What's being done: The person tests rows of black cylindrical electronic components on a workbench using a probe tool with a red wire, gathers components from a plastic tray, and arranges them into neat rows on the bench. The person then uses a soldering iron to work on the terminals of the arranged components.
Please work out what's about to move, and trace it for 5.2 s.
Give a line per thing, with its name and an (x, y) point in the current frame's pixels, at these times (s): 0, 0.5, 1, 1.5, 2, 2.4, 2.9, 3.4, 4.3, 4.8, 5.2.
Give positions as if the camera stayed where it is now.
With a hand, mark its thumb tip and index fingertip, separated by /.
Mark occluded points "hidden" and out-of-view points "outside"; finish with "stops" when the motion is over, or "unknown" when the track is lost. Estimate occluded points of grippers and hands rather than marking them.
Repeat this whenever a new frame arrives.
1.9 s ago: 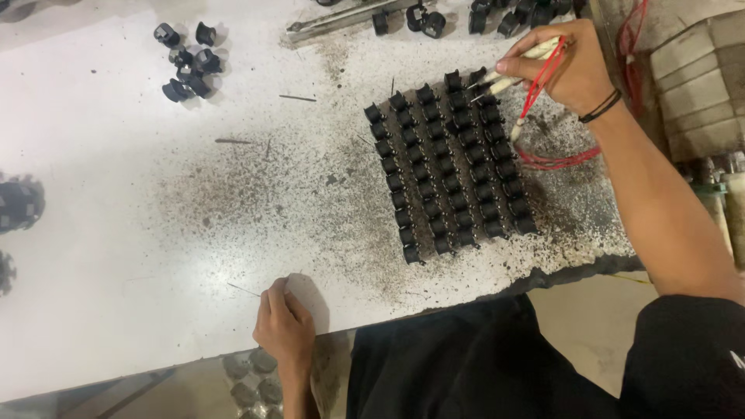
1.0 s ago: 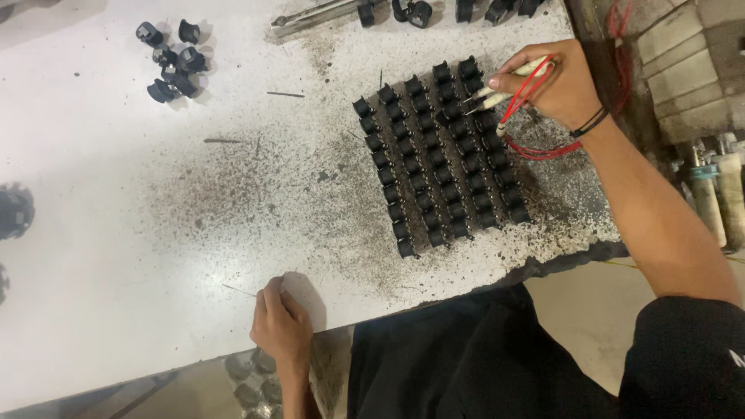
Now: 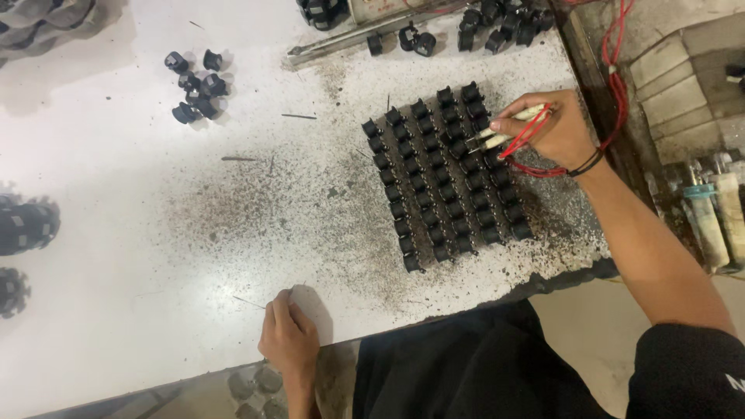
white twin test probe with red wire: (508, 128) (478, 161) (439, 206) (461, 247) (450, 246) (453, 254) (458, 266) (447, 260) (477, 304) (480, 284) (451, 291)
thin curved solder wire: hidden hidden hidden hidden hidden hidden (221, 360) (218, 359) (227, 349) (227, 342) (227, 340)
left hand: (290, 302)/(288, 290) (257, 331)/(256, 319) (229, 376)/(228, 362) (235, 392)/(235, 380) (232, 392)/(231, 378) (228, 381)/(228, 368) (217, 367)/(214, 361) (215, 368)/(212, 360) (223, 361)/(221, 354) (225, 352)/(223, 343) (223, 352)/(223, 344)
right hand: (494, 123)/(498, 118) (466, 158)/(472, 154) (427, 205)/(431, 197) (449, 244)/(454, 234) (439, 247)/(441, 237) (442, 257)/(443, 245) (450, 267)/(451, 252) (438, 263)/(440, 252) (467, 299)/(472, 283) (464, 288)/(467, 276) (436, 296)/(439, 285)

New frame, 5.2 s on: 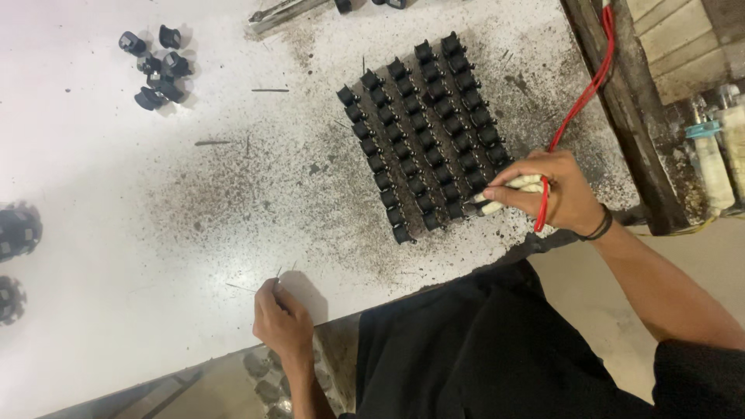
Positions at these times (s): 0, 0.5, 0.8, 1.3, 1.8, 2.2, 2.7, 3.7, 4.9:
white twin test probe with red wire: (508, 193) (512, 184) (496, 171) (507, 157) (491, 150) (494, 143) (480, 138) (478, 129) (472, 102)
thin curved solder wire: (278, 275) (275, 274) (280, 273) (249, 321) (245, 321) (235, 330) (235, 314) (268, 313) (275, 323)
left hand: (276, 286)/(275, 279) (275, 288)/(272, 280) (274, 292)/(273, 279) (249, 344)/(237, 330) (251, 339)/(261, 343) (247, 357)/(257, 351) (239, 336)/(257, 327) (246, 342)/(274, 320) (259, 347)/(274, 327)
right hand: (492, 200)/(494, 190) (494, 188)/(495, 177) (483, 172)/(483, 163) (493, 161)/(493, 150) (474, 154)/(477, 144) (478, 147)/(479, 136) (467, 141)/(470, 132) (465, 134)/(466, 126) (457, 101)/(463, 95)

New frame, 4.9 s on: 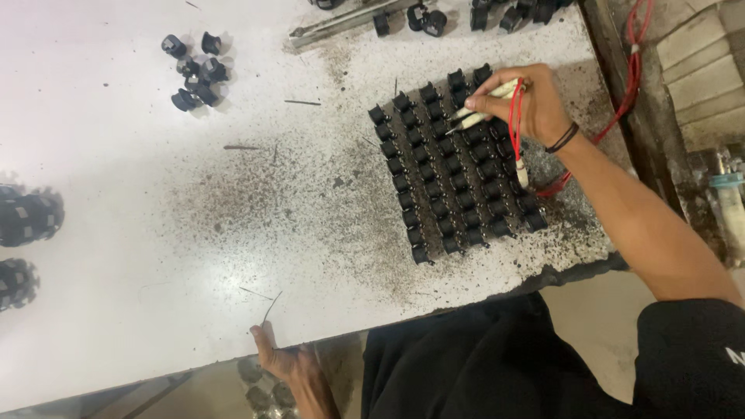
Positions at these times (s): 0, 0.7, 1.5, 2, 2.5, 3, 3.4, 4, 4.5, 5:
white twin test probe with red wire: (485, 105) (485, 91) (482, 79) (454, 94) (467, 116) (490, 139) (477, 135) (488, 155) (498, 177) (505, 192)
thin curved solder wire: (270, 310) (278, 311) hidden hidden hidden (292, 323) stops
left hand: (253, 332)/(268, 315) (264, 335)/(231, 351) (317, 313)/(280, 292) (318, 319)/(284, 307) (323, 322)/(282, 314) (311, 335)/(306, 335) (313, 334)/(312, 331) (317, 330)/(314, 326) (317, 349)/(318, 348) (312, 348)/(311, 340)
right hand: (471, 103)/(477, 98) (469, 91)/(476, 85) (469, 81)/(473, 75) (437, 91)/(441, 84) (455, 112)/(459, 107) (477, 138)/(481, 131) (462, 134)/(468, 129) (475, 155)/(475, 148) (483, 175)/(487, 169) (491, 190)/(494, 184)

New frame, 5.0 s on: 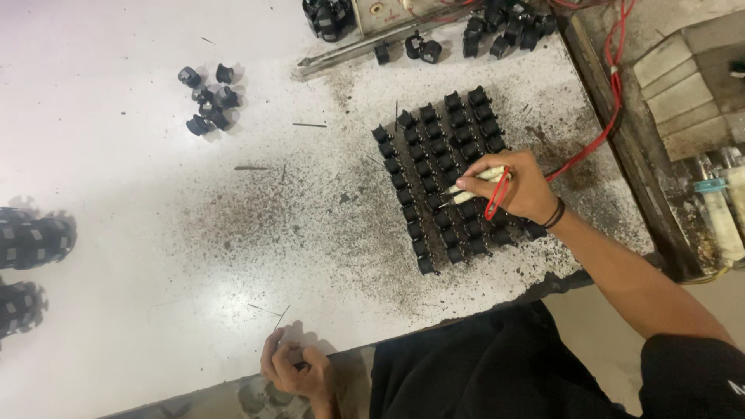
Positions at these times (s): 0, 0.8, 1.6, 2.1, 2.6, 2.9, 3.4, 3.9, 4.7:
white twin test probe with red wire: (476, 186) (483, 201) (492, 216) (503, 238) (495, 259) (473, 249) (470, 225) (474, 222) (473, 193)
left hand: (297, 350)/(296, 342) (317, 343)/(317, 339) (313, 329)/(311, 323) (312, 328)/(308, 326) (310, 323)/(303, 323) (310, 330)/(311, 325) (314, 324)/(310, 319) (312, 331)/(316, 329) (321, 325)/(318, 323)
right hand: (463, 184)/(466, 180) (469, 201)/(470, 194) (479, 220)/(480, 210) (491, 242)/(493, 232) (481, 263)/(483, 254) (456, 253)/(458, 244) (457, 230)/(461, 222) (458, 226)/(463, 216) (456, 199)/(462, 189)

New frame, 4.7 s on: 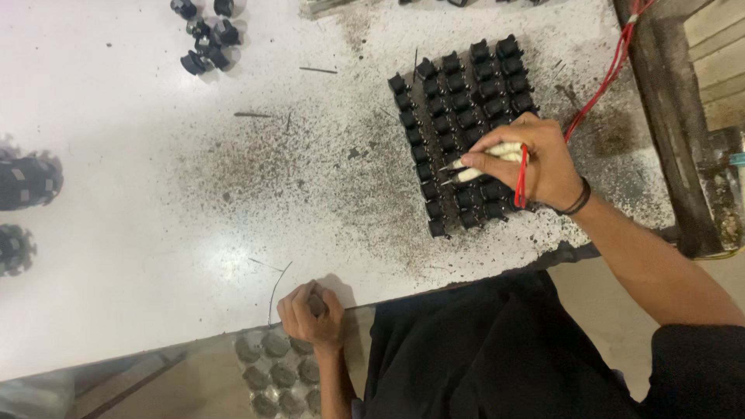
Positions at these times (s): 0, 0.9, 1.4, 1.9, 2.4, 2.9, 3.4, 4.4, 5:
white twin test probe with red wire: (484, 162) (470, 137) (474, 130) (467, 116) (466, 95) (476, 79) (464, 79) (546, 37) hidden
left hand: (316, 289)/(313, 287) (317, 283)/(319, 281) (319, 280)/(320, 276) (320, 281)/(321, 277) (325, 285)/(319, 280) (327, 285)/(321, 279) (330, 284)/(326, 279) (338, 283)/(333, 278) (361, 321)/(346, 325)
right hand: (465, 167)/(472, 157) (456, 135)/(460, 130) (460, 133)/(460, 126) (452, 120)/(455, 114) (452, 92)/(457, 88) (459, 76)/(464, 67) (454, 76)/(457, 72) (530, 40)/(525, 24) (503, 55)/(495, 42)

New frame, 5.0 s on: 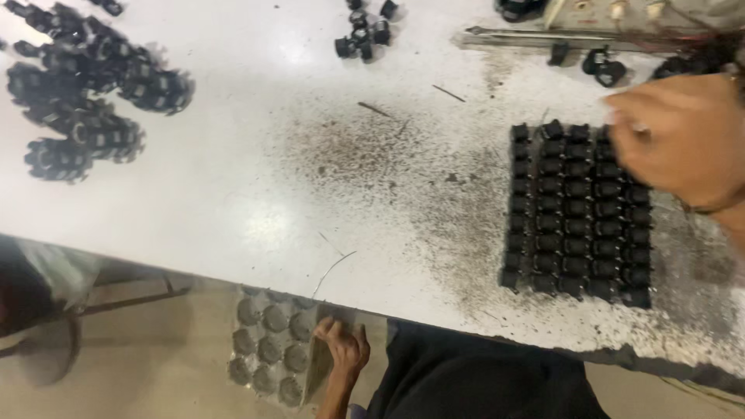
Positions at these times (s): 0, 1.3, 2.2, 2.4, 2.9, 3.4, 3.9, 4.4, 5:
loose cluster of black components: (364, 28) (480, 85) (264, 117) stops
clear plastic tray with round cups: hidden hidden (170, 367) (134, 376) (327, 228) (341, 221) (343, 203) stops
handful of black cylindrical components: (520, 161) (520, 161) (520, 161) (520, 161) (528, 146) (508, 131) (458, 97) stops
handful of black cylindrical components: (516, 223) (516, 223) (516, 223) (516, 223) (516, 223) (516, 223) (519, 215) (437, 169) (438, 159)
handful of black cylindrical components: (510, 270) (510, 270) (510, 270) (510, 270) (510, 270) (510, 270) (510, 270) (524, 254) (406, 63)
handful of black cylindrical components: (551, 158) (551, 158) (551, 158) (551, 158) (551, 158) (551, 158) (551, 158) (551, 158) (528, 122)
left hand: (360, 323)/(346, 320) (335, 232)/(331, 235) outside (104, 413)/(100, 405) (508, 182)/(498, 162) (383, 133)/(385, 110) (414, 121)/(415, 103) (522, 292)/(526, 247) (448, 124)/(433, 94)
right hand: (609, 131)/(605, 118) (499, 109)/(486, 85) (343, 128)/(326, 109) (514, 136)/(491, 140) (536, 160)/(503, 150) (506, 146)/(484, 135) (535, 221)/(508, 221) (473, 158)/(432, 160) (522, 144)/(501, 131)

